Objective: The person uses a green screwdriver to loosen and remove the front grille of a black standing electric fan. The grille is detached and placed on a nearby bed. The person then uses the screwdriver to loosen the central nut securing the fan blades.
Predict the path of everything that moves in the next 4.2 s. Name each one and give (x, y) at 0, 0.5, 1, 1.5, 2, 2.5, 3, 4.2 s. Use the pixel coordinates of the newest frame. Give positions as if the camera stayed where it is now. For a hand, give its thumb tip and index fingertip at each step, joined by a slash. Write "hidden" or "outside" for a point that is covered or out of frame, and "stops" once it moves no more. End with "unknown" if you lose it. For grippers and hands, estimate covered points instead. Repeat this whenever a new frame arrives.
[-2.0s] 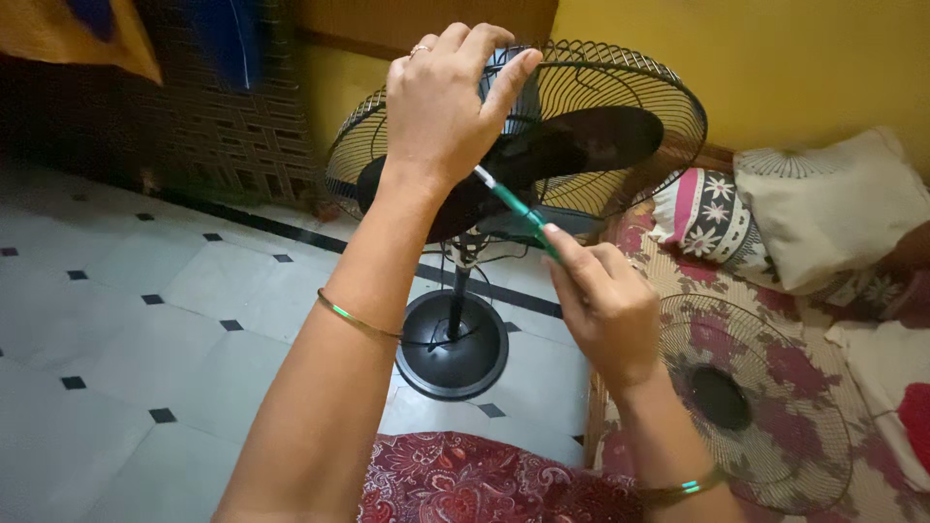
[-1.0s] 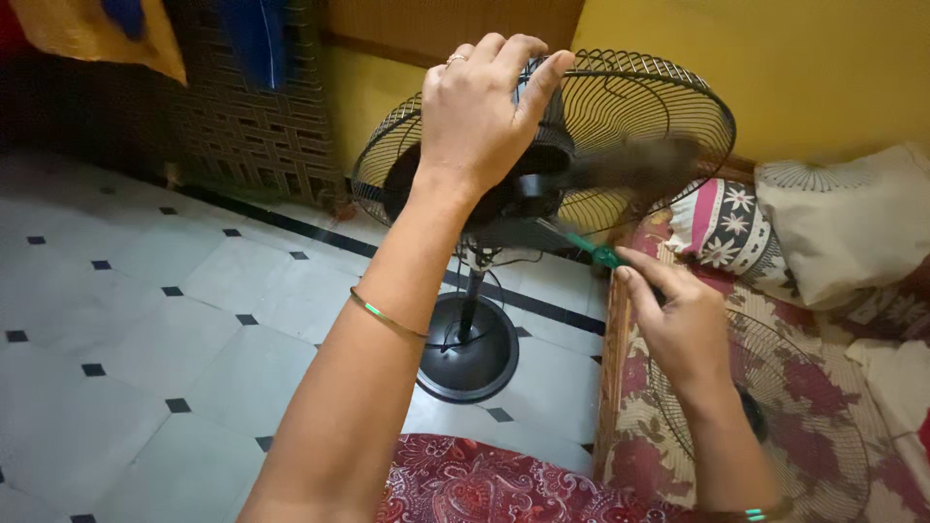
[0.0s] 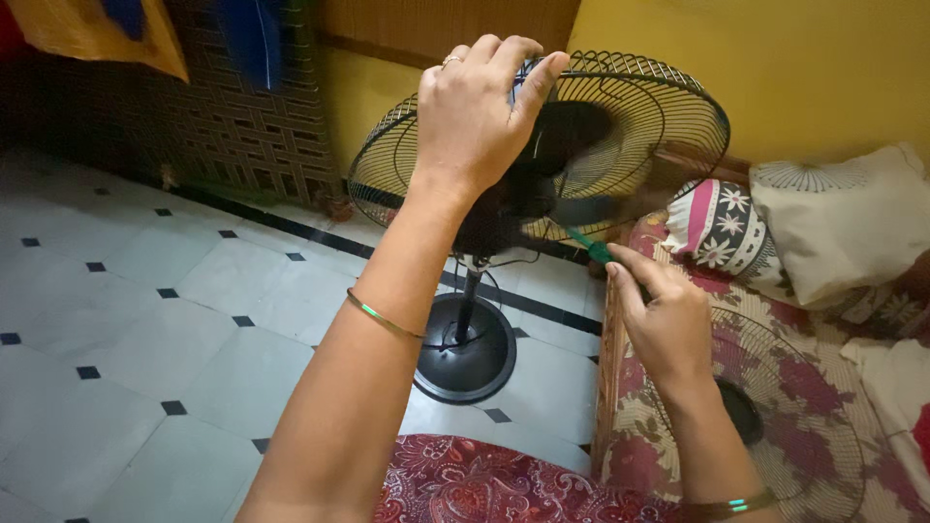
green screwdriver: (596, 250) (588, 249) (583, 249) (577, 252) (575, 254) (603, 244) (605, 240) (624, 225)
right hand: (612, 267)/(616, 247) (606, 269)/(609, 247) (601, 267)/(604, 245) (594, 268)/(597, 248) (592, 267)/(598, 251) (617, 260)/(624, 238) (621, 256)/(629, 233) (644, 246)/(649, 221)

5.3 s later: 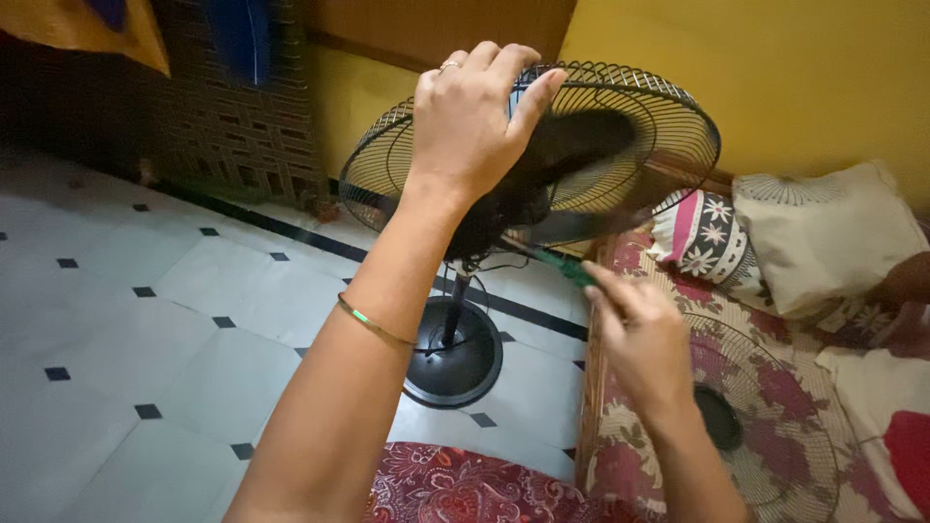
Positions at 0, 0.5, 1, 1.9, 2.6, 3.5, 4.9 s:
green screwdriver: (571, 269) (594, 252) (598, 248) (602, 247) (588, 247) (581, 246) (604, 241)
right hand: (588, 292)/(586, 266) (617, 274)/(618, 243) (622, 273)/(621, 242) (623, 268)/(621, 240) (607, 266)/(606, 240) (601, 269)/(602, 241) (630, 264)/(632, 237)

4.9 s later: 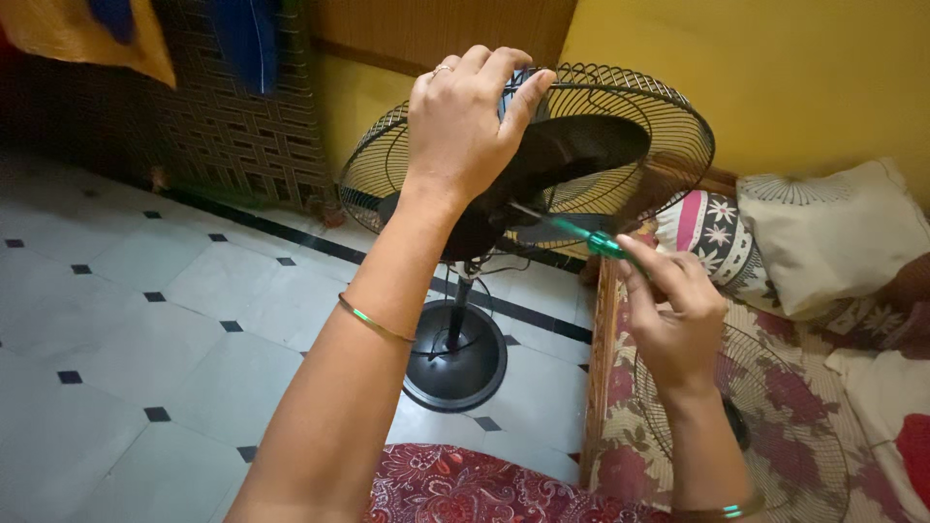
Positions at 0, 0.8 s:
green screwdriver: (599, 243) (553, 220)
right hand: (626, 265)/(626, 239) (570, 256)/(566, 230)

